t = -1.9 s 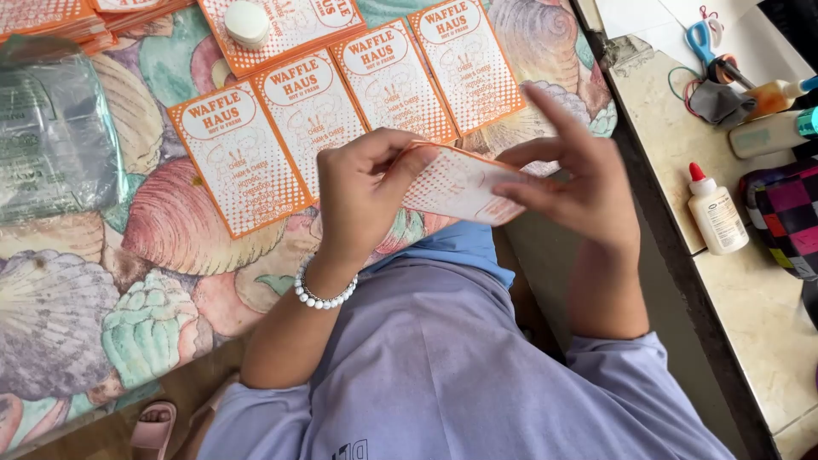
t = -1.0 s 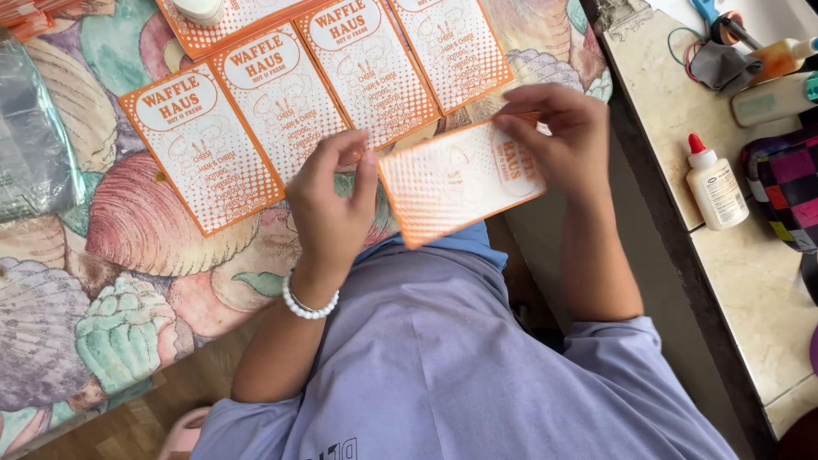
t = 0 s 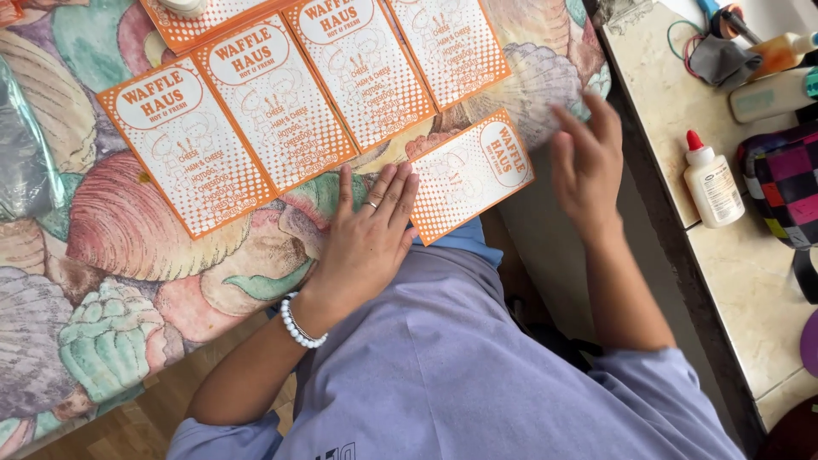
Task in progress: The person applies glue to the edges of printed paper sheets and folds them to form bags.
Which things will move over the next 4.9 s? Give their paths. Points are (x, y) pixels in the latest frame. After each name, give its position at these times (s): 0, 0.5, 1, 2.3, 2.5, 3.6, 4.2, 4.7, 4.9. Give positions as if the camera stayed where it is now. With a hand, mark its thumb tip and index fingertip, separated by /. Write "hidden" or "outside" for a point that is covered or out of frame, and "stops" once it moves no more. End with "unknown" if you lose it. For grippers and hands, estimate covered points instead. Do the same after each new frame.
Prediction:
orange and white Waffle Haus paper bag: (468, 176) (546, 137) (596, 78) (552, 52) (561, 53) (551, 46) stops
orange and white Waffle Haus paper sheet: (450, 41) (450, 41) (470, 15) (467, 7) (467, 9) (483, 52) (492, 56) (444, 111) (452, 114)
left hand: (419, 228)/(419, 176) (448, 168)/(449, 117) (497, 90)/(468, 74) (482, 104)/(483, 67) (516, 122)/(523, 73) (454, 108)/(474, 98) (481, 144)/(470, 84) (445, 115)/(472, 98) (413, 127)/(444, 107)
right hand: (561, 135)/(554, 105) (562, 159)/(608, 118) (621, 99)/(642, 54) (534, 117)/(533, 111) (529, 137)/(529, 129) (527, 92)/(555, 59) (477, 146)/(502, 96) (488, 124)/(508, 34) (545, 115)/(571, 42)

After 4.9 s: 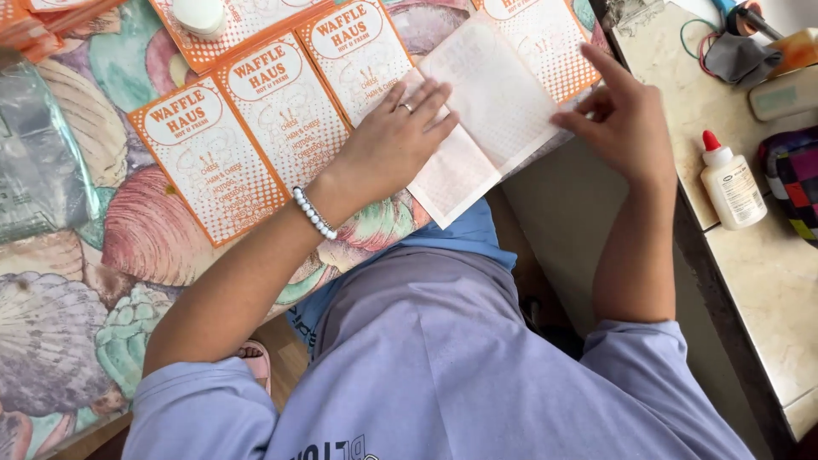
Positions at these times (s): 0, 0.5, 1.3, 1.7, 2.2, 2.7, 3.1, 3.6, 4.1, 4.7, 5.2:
orange and white Waffle Haus paper sheet: (463, 121) (456, 124) (450, 101) (462, 97) stops
white glue bottle with red nozzle: (731, 187) (731, 187) (810, 190) (697, 189) (477, 180) (488, 178) (505, 166) (527, 162) (541, 154) (528, 164) (585, 138)
left hand: (424, 135)/(454, 115) (441, 178)/(454, 141) (441, 165)/(462, 142) (444, 166)/(466, 142) (425, 182)/(460, 144) stops
right hand: (556, 120)/(582, 47) (712, 222)/(753, 184) outside (677, 190)/(690, 168) (457, 182)/(482, 176) (470, 175)/(497, 170) (484, 165)/(508, 173) (512, 157)/(538, 185) (537, 143)/(540, 167) (516, 158)/(534, 184) (580, 126)/(588, 140)

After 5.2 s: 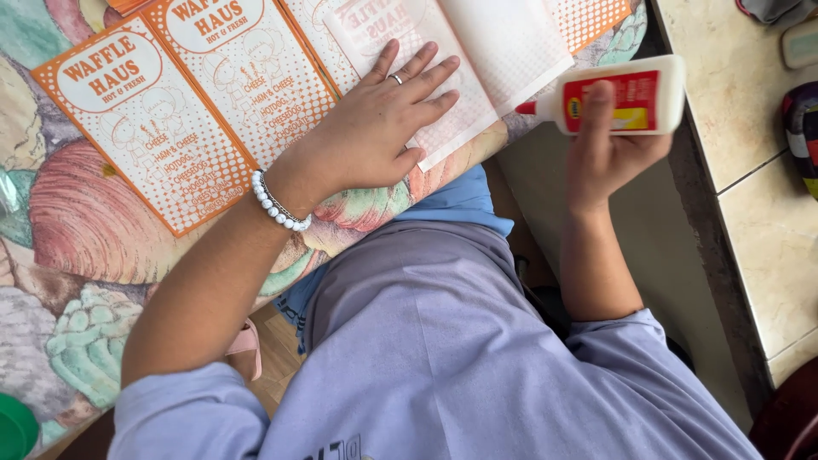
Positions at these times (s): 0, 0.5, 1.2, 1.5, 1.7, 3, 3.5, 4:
orange and white Waffle Haus paper sheet: (458, 51) (463, 47) (447, 118) (418, 65) (403, 49) stops
white glue bottle with red nozzle: (613, 100) (705, 109) (648, 99) (510, 140) (483, 148) (483, 144) (501, 135) (540, 114)
left hand: (416, 152)/(454, 99) (440, 47)/outside (358, 99)/(384, 72) (385, 138)/(353, 51) (389, 139)/(349, 53) (387, 162)/(345, 44) stops
right hand: (601, 83)/(607, 99) (705, 90)/(686, 114) (608, 98)/(626, 83) (473, 151)/(499, 135) (451, 154)/(474, 128) (458, 138)/(478, 154) (479, 122)/(493, 147) (516, 102)/(531, 129)

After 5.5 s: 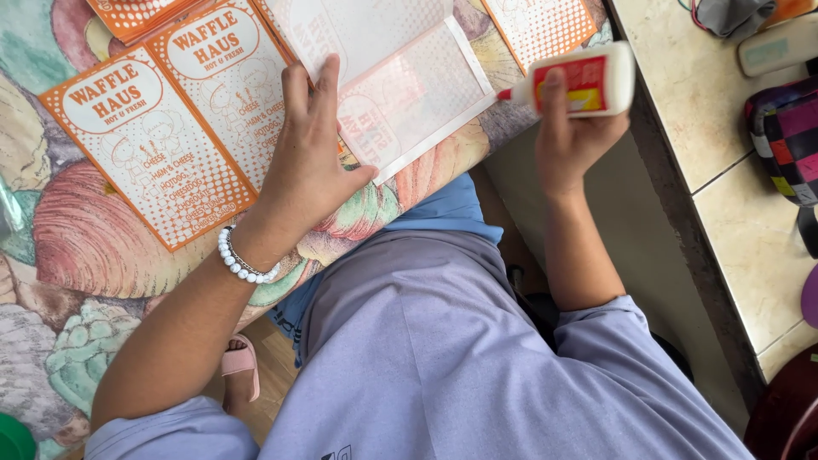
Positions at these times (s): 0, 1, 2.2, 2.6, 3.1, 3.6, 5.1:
orange and white Waffle Haus paper sheet: (390, 61) (440, 102) (513, 146) (506, 161) (491, 160) (468, 163) (457, 169)
white glue bottle with red nozzle: (575, 83) (709, 119) (713, 127) stops
left hand: (376, 173)/(337, 60) (454, 83)/(451, 11) (481, 107)/(478, 99) (475, 105)/(472, 103) (470, 120)/(469, 115) (470, 139)/(451, 94) (426, 212)/(414, 153)
right hand: (556, 70)/(561, 86) (728, 105)/(747, 130) (540, 101)/(651, 17) (538, 100)/(595, 46) (514, 110)/(568, 38) (490, 166)/(523, 45) (477, 117)/(471, 98)

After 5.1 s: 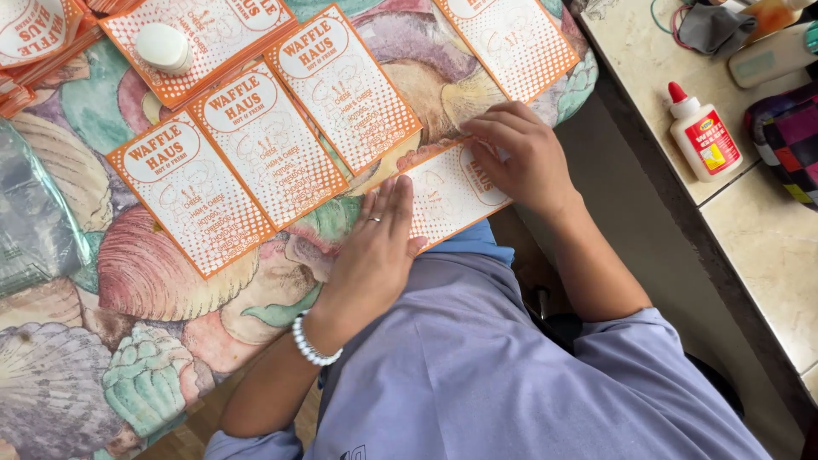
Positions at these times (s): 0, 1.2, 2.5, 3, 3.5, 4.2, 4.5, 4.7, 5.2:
orange and white Waffle Haus paper sheet: (450, 192) (478, 200) (506, 23) (490, 15) stops
orange and white Waffle Haus paper sheet: (343, 92) (343, 92) (334, 77) (359, 73) (375, 83) (392, 91) (388, 96) (397, 93) (393, 86)
white glue bottle with red nozzle: (703, 137) (703, 137) (703, 137) (703, 137) (703, 137) (703, 137) (696, 129) (692, 133) outside
left hand: (425, 232)/(410, 180) (440, 239)/(422, 195) (372, 150)/(385, 123) (384, 134)/(362, 98) (354, 130)/(333, 101) (378, 166)/(416, 123) (386, 161)/(408, 129) (393, 168)/(416, 124) (395, 159)/(418, 120)
right hand: (471, 143)/(463, 128) (462, 237)/(458, 217) (499, 74)/outside (427, 103)/(458, 51) (435, 107)/(451, 58) (661, 134)/(687, 78) (661, 159)/(712, 99) (673, 158)/(703, 105) (787, 131)/outside

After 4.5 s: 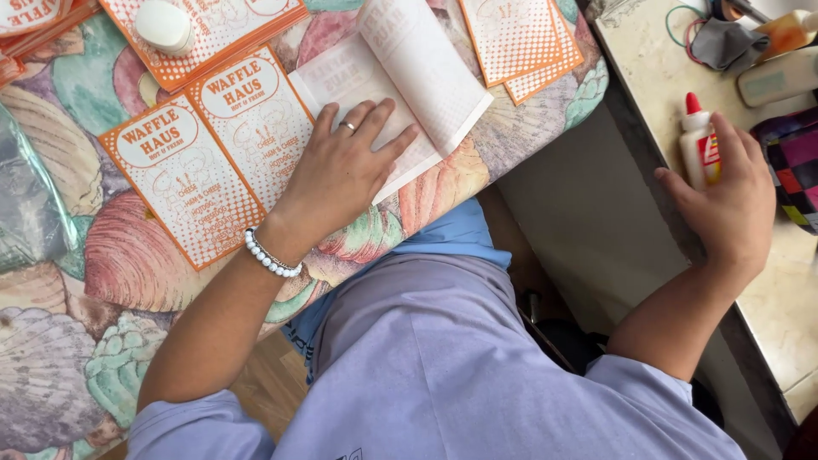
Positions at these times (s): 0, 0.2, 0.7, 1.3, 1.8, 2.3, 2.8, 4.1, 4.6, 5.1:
orange and white Waffle Haus paper sheet: (396, 96) (404, 93) (401, 84) (404, 83) (407, 76) (406, 76) (408, 73) (406, 77) stops
white glue bottle with red nozzle: (702, 147) (700, 151) outside (696, 97) (421, 178) (407, 181) (386, 190) (443, 169) (463, 151) (503, 133)
left hand: (389, 161)/(413, 129) (396, 169)/(422, 126) (398, 159)/(424, 121) (394, 150)/(415, 118) (389, 177)/(416, 129) (393, 177)/(418, 126) (387, 174)/(418, 130) (391, 161)/(443, 108) (389, 160)/(442, 108) (382, 143)/(445, 71)
right hand: (664, 174)/(718, 116) (675, 174)/(709, 122) (790, 155)/outside (682, 99)/(700, 54) (413, 171)/(440, 150) (414, 165)/(441, 162) (403, 170)/(428, 159) (448, 146)/(474, 147) (467, 129)/(491, 133) (501, 111)/(517, 116)

